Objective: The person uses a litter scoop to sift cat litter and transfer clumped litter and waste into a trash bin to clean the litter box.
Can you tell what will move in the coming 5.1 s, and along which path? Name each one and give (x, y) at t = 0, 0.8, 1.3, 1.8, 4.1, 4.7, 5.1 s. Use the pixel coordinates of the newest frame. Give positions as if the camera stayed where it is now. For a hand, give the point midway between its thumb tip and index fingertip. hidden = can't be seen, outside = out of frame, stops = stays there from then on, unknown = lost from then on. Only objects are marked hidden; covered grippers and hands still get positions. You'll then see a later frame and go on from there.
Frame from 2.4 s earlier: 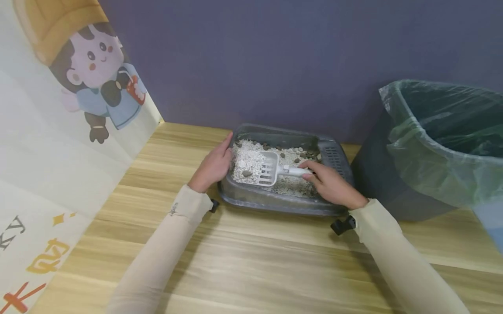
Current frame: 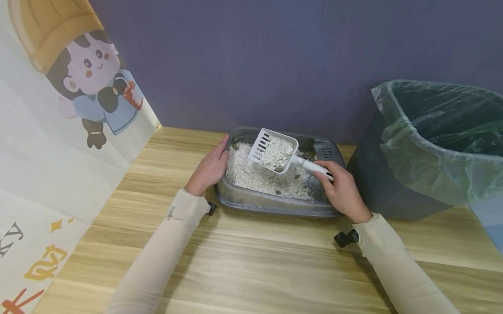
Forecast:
white slotted litter scoop: (284, 155) (301, 166) (281, 151) (281, 147) hidden hidden (337, 127)
right hand: (317, 168) (333, 165) (318, 173) (319, 168) unknown

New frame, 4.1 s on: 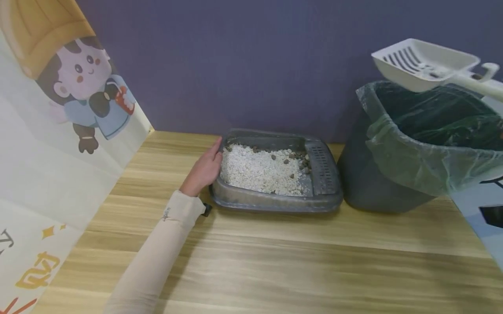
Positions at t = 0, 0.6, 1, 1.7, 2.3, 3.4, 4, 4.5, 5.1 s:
white slotted litter scoop: hidden hidden (323, 126) (288, 155) (258, 144) hidden (289, 150) (261, 143) (267, 150)

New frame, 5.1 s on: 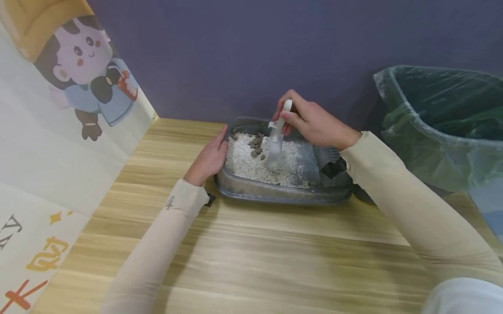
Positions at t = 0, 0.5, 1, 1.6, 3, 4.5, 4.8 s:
white slotted litter scoop: (276, 141) (301, 154) (282, 148) (261, 146) (285, 142) (286, 155) (286, 154)
right hand: (284, 115) (329, 149) (309, 151) (289, 148) (318, 165) stops

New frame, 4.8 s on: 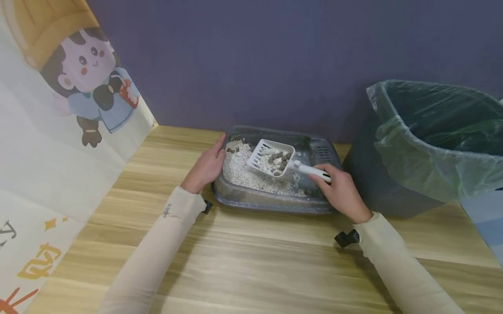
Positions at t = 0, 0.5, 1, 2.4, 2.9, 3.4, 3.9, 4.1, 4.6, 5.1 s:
white slotted litter scoop: (283, 161) (296, 152) (290, 147) (405, 77) (398, 88) (392, 99) (302, 158) (295, 156) (271, 155) (257, 157)
right hand: (315, 172) (333, 156) (330, 158) (482, 94) unknown

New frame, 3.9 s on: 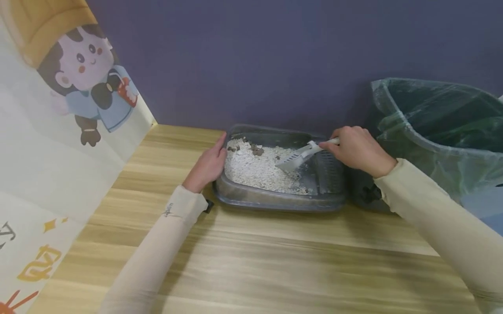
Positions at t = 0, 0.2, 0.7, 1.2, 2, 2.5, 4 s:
white slotted litter scoop: (303, 155) (295, 154) (272, 153) (257, 154) (279, 144) (286, 138) (291, 133)
right hand: (329, 151) (321, 150) (296, 153) (280, 156) (314, 159) (324, 153) (327, 146)

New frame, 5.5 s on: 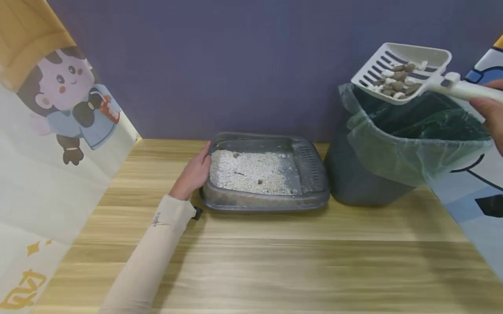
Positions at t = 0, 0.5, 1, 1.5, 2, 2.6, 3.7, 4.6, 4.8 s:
white slotted litter scoop: hidden hidden (348, 112) (285, 174) (259, 185) (250, 184) (252, 163) (264, 152) (266, 150)

